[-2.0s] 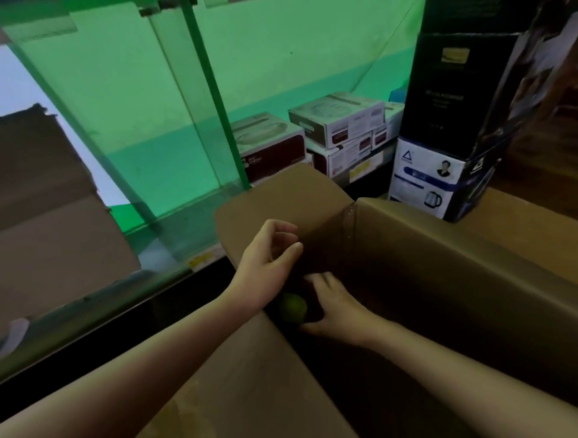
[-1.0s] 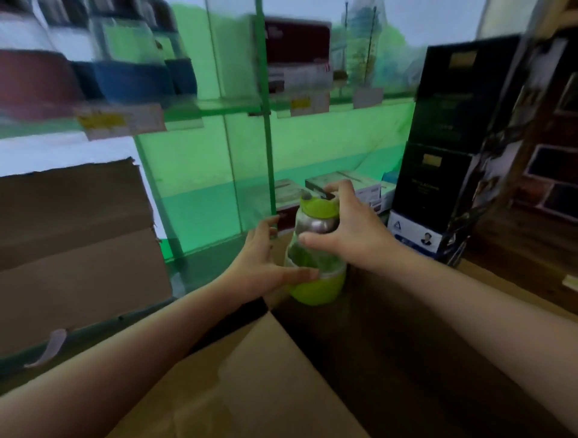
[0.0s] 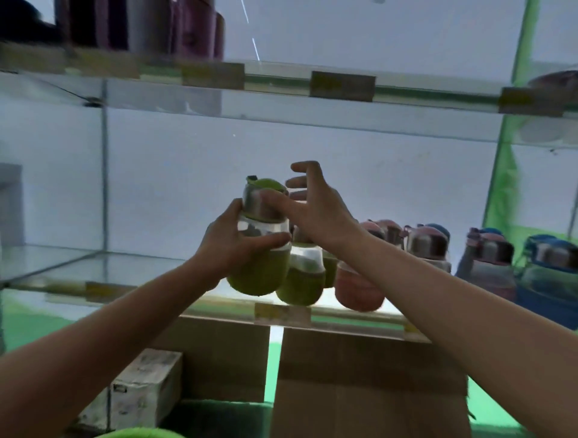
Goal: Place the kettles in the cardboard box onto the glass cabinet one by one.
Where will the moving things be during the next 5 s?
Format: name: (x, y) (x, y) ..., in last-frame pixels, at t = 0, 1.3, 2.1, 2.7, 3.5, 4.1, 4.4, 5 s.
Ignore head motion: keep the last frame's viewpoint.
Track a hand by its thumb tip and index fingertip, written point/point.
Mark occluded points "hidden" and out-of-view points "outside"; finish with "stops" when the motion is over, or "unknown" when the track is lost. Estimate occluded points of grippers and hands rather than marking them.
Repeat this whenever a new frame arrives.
green-sleeved glass bottle: (260, 239) (239, 254) stops
blue-sleeved glass bottle: hidden (565, 278) (565, 278) outside outside outside outside outside
blue-sleeved glass bottle: hidden hidden outside outside outside (569, 244) (567, 244) (556, 247)
left hand: (291, 234)/(264, 204) (438, 225)/(389, 187) outside/(548, 236) outside/(542, 247) outside/(565, 259) outside/(568, 258) outside/(572, 259) outside/(571, 260)
right hand: (259, 190)/(288, 161) (450, 227)/(457, 201) outside (572, 263)/(553, 235) (537, 237)/(551, 239) (559, 249)/(532, 236) (548, 249)/(528, 239) (539, 246)/(530, 236)

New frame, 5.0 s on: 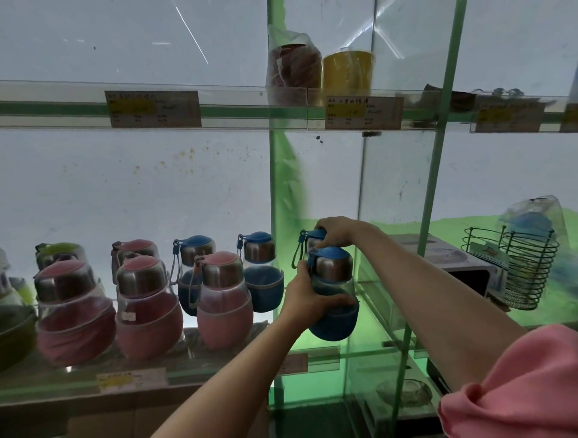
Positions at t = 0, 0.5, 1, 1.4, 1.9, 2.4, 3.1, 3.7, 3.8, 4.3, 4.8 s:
pink-sleeved glass bottle with sticker: (147, 309) (147, 309) (147, 309) (147, 309) (147, 309) (147, 309) (147, 309) (147, 309) (147, 309) (149, 307) (190, 304)
pink-sleeved glass bottle: (224, 302) (224, 302) (229, 300) (229, 301) (224, 300) (217, 294) (212, 276) (204, 276) stops
blue-sleeved glass bottle: (319, 247) (312, 258) stops
blue-sleeved glass bottle: (194, 275) (194, 275) (194, 275) (194, 275) (191, 262) (222, 201) (259, 303) (256, 306) (254, 307) (245, 309) (245, 309)
left hand: (353, 301)/(322, 263) (353, 298)/(317, 259) (235, 297)/(214, 280) (239, 290)/(198, 265) (238, 299)/(204, 268) (234, 288)/(205, 270) (228, 271)/(191, 256) (163, 261)/(158, 231) (148, 263)/(144, 229) (157, 327)/(143, 288) (199, 328)/(179, 300)
right hand: (311, 246)/(317, 231) (278, 227)/(279, 212) (203, 270)/(208, 255) (197, 253)/(207, 241) (182, 261)/(186, 241) (224, 165)/(234, 158) (248, 282)/(249, 257) (235, 284)/(243, 253) (223, 278)/(234, 245) (105, 291)/(150, 260) (171, 286)/(172, 259)

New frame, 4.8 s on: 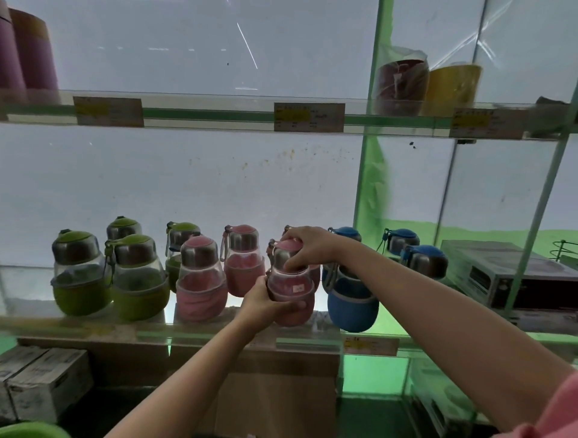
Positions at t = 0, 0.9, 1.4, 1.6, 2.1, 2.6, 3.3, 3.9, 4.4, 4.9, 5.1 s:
pink-sleeved glass bottle: (201, 280) (201, 280) (201, 280) (201, 280) (201, 280) (205, 278) (224, 281) (230, 281) (224, 289) stops
pink-sleeved glass bottle with sticker: (291, 284) (290, 283) (290, 283) (292, 284) (292, 284) (264, 278) stops
pink-sleeved glass bottle: (305, 257) (288, 249) (283, 250) stops
pink-sleeved glass bottle: (244, 261) (244, 261) (244, 261) (244, 261) (244, 261) (244, 261) (231, 256) (217, 249) (173, 257) stops
blue-sleeved glass bottle: (352, 294) (352, 294) (352, 294) (352, 294) (351, 289) (340, 271) stops
left hand: (304, 304)/(282, 279) (304, 309)/(282, 280) (302, 308)/(284, 281) (302, 309)/(285, 284) (303, 309)/(285, 283) (218, 276)/(190, 260) (235, 302)/(207, 277) (242, 304)/(212, 278) (159, 263)/(134, 252) (157, 277)/(119, 252) (159, 284)/(140, 254)
right hand: (285, 265)/(280, 243) (288, 237)/(284, 224) (289, 235)/(289, 217) (327, 232)/(322, 231) (334, 273)/(331, 248) (235, 229)/(243, 218) (226, 241)/(231, 228) (225, 236)/(231, 225) (189, 224)/(201, 209) (167, 245)/(180, 226) (169, 240)/(178, 225)

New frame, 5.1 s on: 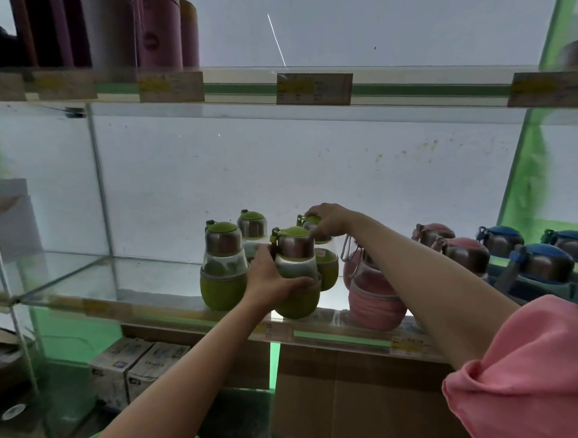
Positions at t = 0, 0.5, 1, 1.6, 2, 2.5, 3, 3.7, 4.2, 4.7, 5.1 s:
green-sleeved glass bottle: (295, 273) (308, 275) (306, 274) (303, 278) stops
green-sleeved glass bottle: (321, 255) (307, 233) (306, 231) (307, 238) stops
left hand: (314, 280)/(283, 248) (320, 285)/(296, 249) (318, 284)/(293, 248) (259, 251)/(232, 226) (239, 280)/(223, 258) (251, 282)/(210, 259) (254, 281)/(208, 254) (328, 258)/(285, 235) (451, 273)/(399, 243) outside/(565, 298) outside
right hand: (304, 234)/(305, 219) (300, 229)/(300, 218) (298, 229)/(301, 216) (258, 217)/(265, 200) (234, 229)/(250, 214) (237, 224)/(241, 218) (238, 226)/(246, 208) (326, 206)/(317, 196) (476, 211)/(446, 205) outside outside

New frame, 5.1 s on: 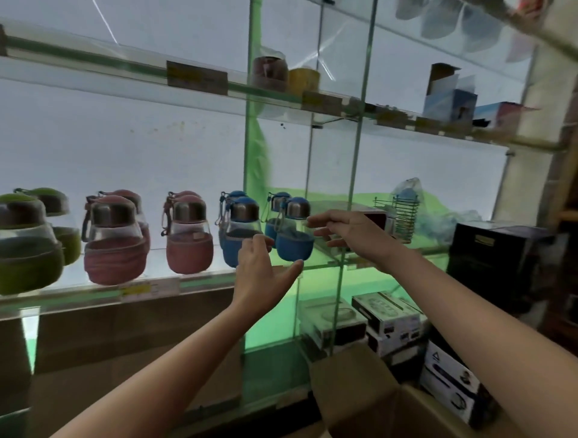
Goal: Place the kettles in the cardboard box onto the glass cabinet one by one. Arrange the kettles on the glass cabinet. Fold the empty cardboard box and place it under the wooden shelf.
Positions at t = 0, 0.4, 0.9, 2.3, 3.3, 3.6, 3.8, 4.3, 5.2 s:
green and yellow cardboard box: (388, 406) (388, 406) (388, 406) outside outside outside outside outside outside
left hand: (300, 260)/(274, 244) (401, 353)/(377, 331) outside outside (348, 418)/(333, 398) (338, 384)/(325, 378) (362, 415)/(352, 409) outside/(363, 436) (367, 393)/(344, 388)
right hand: (326, 223)/(307, 221) (432, 338)/(411, 326) outside outside outside outside/(389, 427) outside/(388, 413) outside outside

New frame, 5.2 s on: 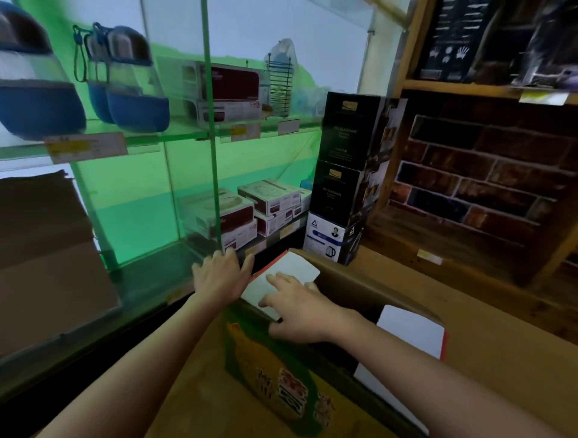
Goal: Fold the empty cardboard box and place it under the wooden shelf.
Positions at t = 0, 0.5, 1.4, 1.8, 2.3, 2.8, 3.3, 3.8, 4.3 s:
green and yellow cardboard box: (325, 348) (333, 340) (329, 325) (325, 324) (333, 318) (327, 330) (324, 335) (320, 340) (319, 345)
left hand: (253, 253)/(232, 259) (316, 298)/(312, 276) (359, 278)/(354, 261) (359, 280)/(353, 262) (362, 275)/(354, 258) (349, 290)/(333, 265) (321, 303)/(308, 287) (329, 309)/(319, 285) (327, 318)/(318, 298)
right hand: (270, 323)/(262, 301) (319, 310)/(329, 284) (354, 269)/(362, 267) (350, 266)/(358, 267) (367, 249)/(374, 234) (356, 268)/(356, 260) (346, 298)/(348, 293) (335, 325)/(344, 324) (344, 330)/(341, 319)

